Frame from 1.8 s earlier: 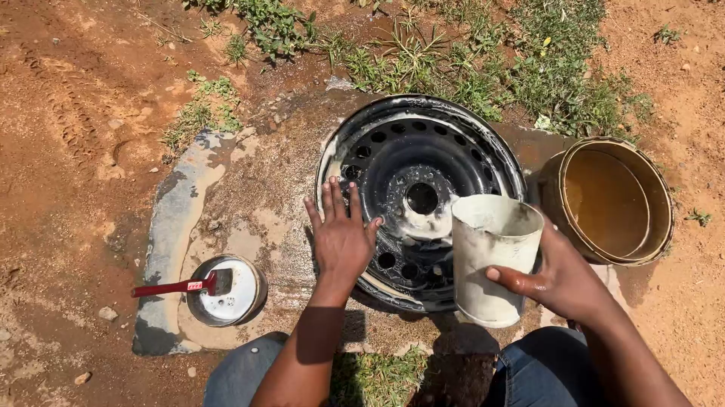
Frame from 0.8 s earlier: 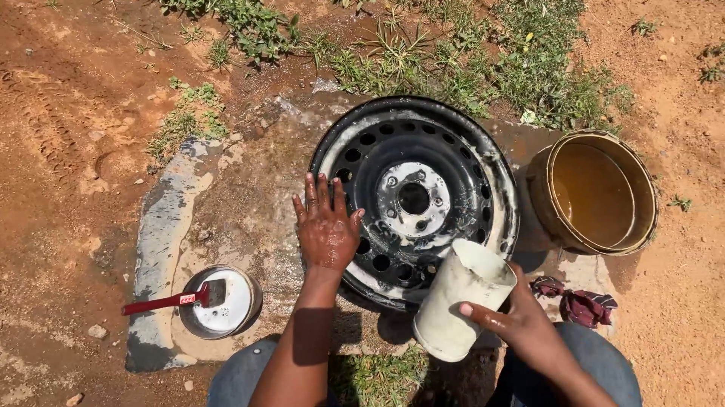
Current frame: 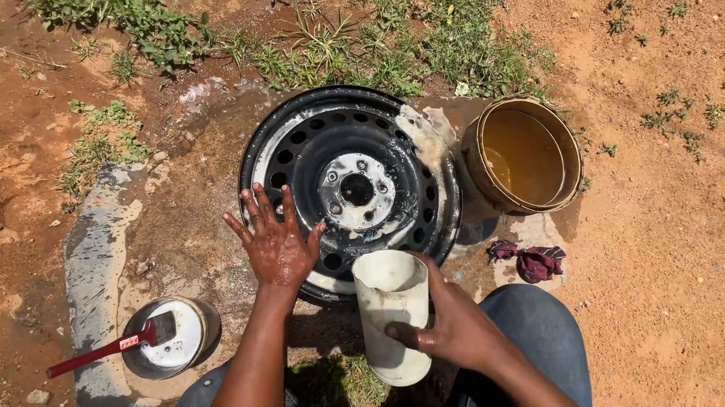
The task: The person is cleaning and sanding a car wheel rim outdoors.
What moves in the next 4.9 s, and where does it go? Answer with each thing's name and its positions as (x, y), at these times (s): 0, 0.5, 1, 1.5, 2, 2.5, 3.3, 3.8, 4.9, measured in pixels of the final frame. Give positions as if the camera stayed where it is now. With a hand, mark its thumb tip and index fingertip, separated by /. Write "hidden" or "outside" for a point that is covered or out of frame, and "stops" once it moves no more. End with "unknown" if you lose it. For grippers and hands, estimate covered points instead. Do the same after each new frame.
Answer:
black steel wheel rim: (351, 194) (346, 199) (331, 191) (336, 195) (341, 190) (342, 191) (359, 198) (355, 196) (349, 197)
white plastic cup: (393, 315) (532, 274) (472, 251) stops
maroon striped cloth: (539, 263) (540, 256) (541, 251) (632, 242) (428, 273) (309, 230) (320, 180) (294, 161) (378, 154)
left hand: (325, 223)/(288, 186) (345, 239)/(344, 217) (343, 244)/(337, 237) (342, 243)/(338, 237) (254, 216)/(217, 210) (243, 228)/(221, 212) (243, 193)/(242, 206) (237, 192)/(236, 202) (233, 198)/(231, 202)
right hand: (398, 312)/(412, 250) (532, 289)/(561, 290) (527, 257)/(538, 253) (669, 266)/(664, 268) (427, 244)/(416, 221) (311, 263)/(308, 211) (282, 183)/(319, 162) (274, 186)/(294, 148) (372, 176)/(388, 143)

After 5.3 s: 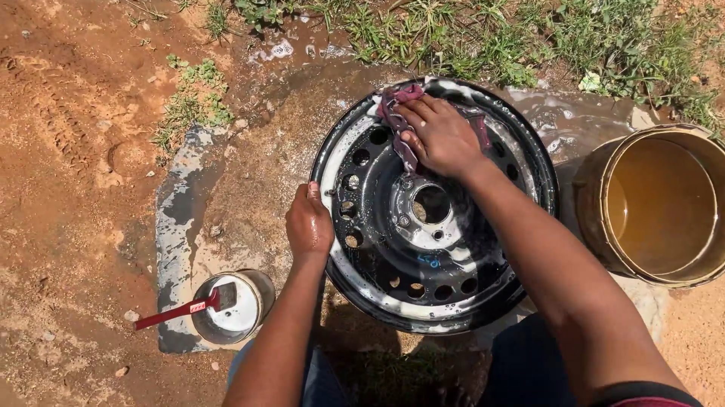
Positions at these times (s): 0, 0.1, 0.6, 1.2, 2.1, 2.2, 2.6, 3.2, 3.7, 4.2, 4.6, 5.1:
maroon striped cloth: (410, 116) (372, 139) (486, 160) (353, 170) (368, 144) (370, 142) (466, 119) (379, 143) (356, 182) (364, 152) (352, 168) (362, 258)
left hand: (313, 184)/(316, 193) (313, 184)/(314, 192) (307, 185)/(309, 189) (295, 181)/(313, 194) (299, 184)/(312, 191) (301, 184)/(313, 190) (302, 185)/(310, 185) (304, 180)/(314, 186) (308, 187)/(322, 191) (303, 188)/(313, 191) (296, 178)/(321, 187) (309, 178)/(317, 182)
right hand: (400, 142)/(401, 111) (363, 156)/(362, 131) (476, 171)/(512, 157) (326, 203)/(321, 181) (344, 155)/(346, 122) (346, 158)/(347, 121) (428, 126)/(451, 101) (347, 170)/(345, 144) (334, 195)/(331, 163) (335, 172)/(338, 146) (336, 192)/(324, 164) (385, 316)/(351, 279)

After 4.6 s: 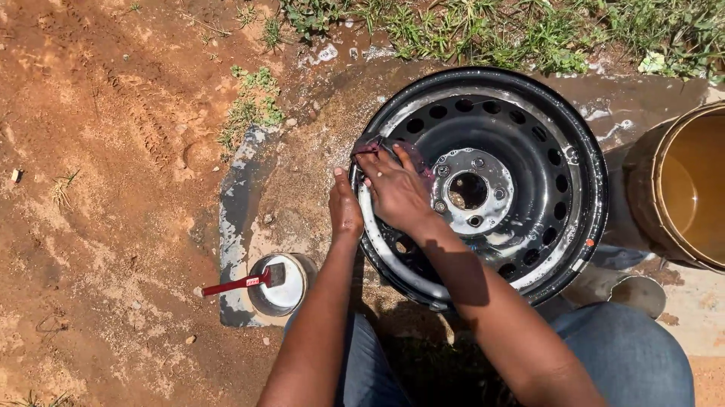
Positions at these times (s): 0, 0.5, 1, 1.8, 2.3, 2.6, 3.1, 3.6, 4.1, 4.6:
black steel wheel rim: (478, 190) (481, 190) (483, 188) (470, 184) (478, 178) (478, 181) (479, 177) (478, 182) (466, 181) (465, 183)
maroon striped cloth: (391, 158) (399, 248) (406, 259) (376, 197) (457, 273) (376, 209) (377, 213) (380, 200) (414, 266) (420, 246)
left hand: (336, 169)/(361, 179) (349, 169)/(358, 174) (348, 167)/(352, 169) (343, 163)/(363, 169) (350, 158)/(368, 169) (344, 163)/(362, 158) (345, 164)/(356, 161) (346, 166)/(361, 175) (340, 163)/(357, 157) (342, 162)/(355, 161)
right hand: (375, 183)/(364, 155) (422, 307)/(388, 268) (417, 326)/(405, 271) (336, 226)/(367, 217) (436, 331)/(456, 291) (343, 247)/(359, 215) (337, 258)/(361, 226) (333, 229)/(362, 199) (414, 313)/(420, 286) (466, 299)/(424, 262)

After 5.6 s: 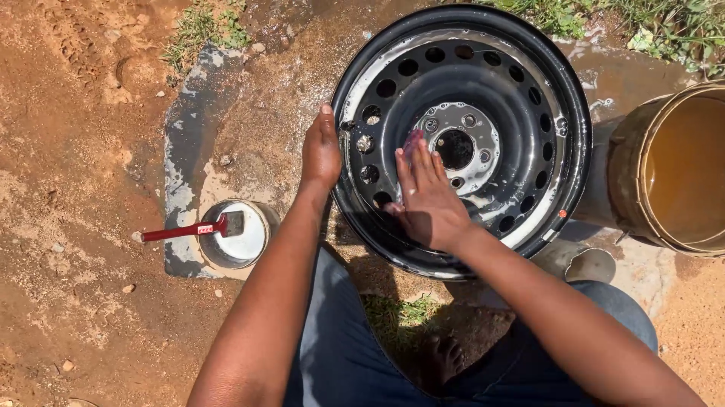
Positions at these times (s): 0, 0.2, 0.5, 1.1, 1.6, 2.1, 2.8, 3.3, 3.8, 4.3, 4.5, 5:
black steel wheel rim: (460, 142) (450, 135) (443, 133) (445, 139) (446, 145) (442, 144) (448, 144) (446, 145) (446, 145) (448, 147) (444, 141) (448, 161)
maroon striped cloth: (412, 149) (401, 116) (499, 164) (544, 96) (418, 50) (532, 103) (405, 38) (476, 36) (376, 44) (464, 25) (540, 58) (468, 28)
left hand: (325, 101)/(330, 103) (320, 100)/(329, 106) (313, 94)/(321, 110) (323, 102)/(326, 119) (319, 102)/(318, 108) (316, 98)/(319, 106) (313, 99)/(322, 113) (312, 101)/(319, 110) (310, 98)/(319, 111) (316, 98)/(318, 103) (320, 97)/(323, 104) (326, 176)/(339, 196)
right hand: (386, 200)/(407, 146) (362, 183)/(390, 126) (490, 217)/(477, 174) (474, 135)/(525, 93) (367, 78)/(394, 29) (488, 111)/(538, 91) (388, 67)/(389, 36) (470, 46)/(474, 26) (373, 66)/(381, 25) (451, 46)/(475, 3) (509, 75)/(555, 46) (448, 58)/(476, 19)

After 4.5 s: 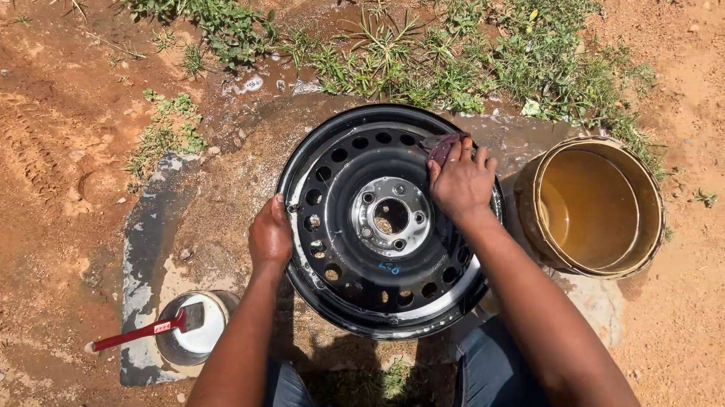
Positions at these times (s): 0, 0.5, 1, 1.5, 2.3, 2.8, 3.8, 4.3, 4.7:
black steel wheel rim: (390, 220) (396, 236) (363, 243) (356, 230) (351, 230) (345, 221) (358, 216) (351, 222) (353, 224)
maroon striped cloth: (449, 149) (390, 134) (291, 167) (389, 138) (360, 132) (387, 137) (379, 134) (372, 127) (387, 138)
left hand: (278, 198)/(283, 203) (289, 265)/(304, 282) (280, 272)/(227, 265) (247, 251)/(231, 237) (243, 250)/(228, 236) (243, 250)/(225, 237) (252, 247)/(231, 232) (250, 247)/(227, 233) (259, 244)/(241, 230)
right hand: (429, 163)/(457, 140) (379, 157)/(395, 127) (292, 179)/(291, 151) (384, 148)/(400, 124) (352, 146)/(377, 119) (381, 155)/(407, 123) (373, 147)/(390, 117) (347, 154)/(364, 115) (369, 161)/(391, 127)

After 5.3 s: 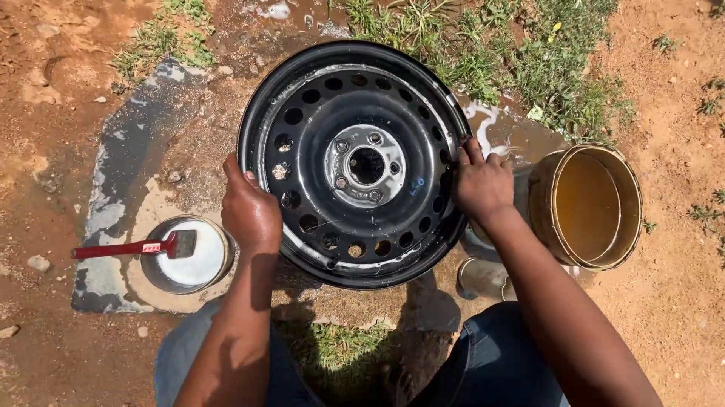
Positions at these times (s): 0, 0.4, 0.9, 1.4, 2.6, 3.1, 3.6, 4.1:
black steel wheel rim: (355, 165) (358, 167) (362, 166) (360, 164) (373, 172) (366, 178) (366, 179) (373, 184)
maroon striped cloth: (466, 158) (368, 283) (470, 212) (389, 273) (452, 113) (436, 115) (325, 76) (424, 103)
right hand: (459, 180)/(463, 153) (390, 292)/(390, 277) (440, 240)/(447, 233) (359, 293)/(364, 288) (462, 144)/(452, 127) (425, 159)/(434, 125) (302, 104)/(309, 92) (398, 106)/(413, 103)

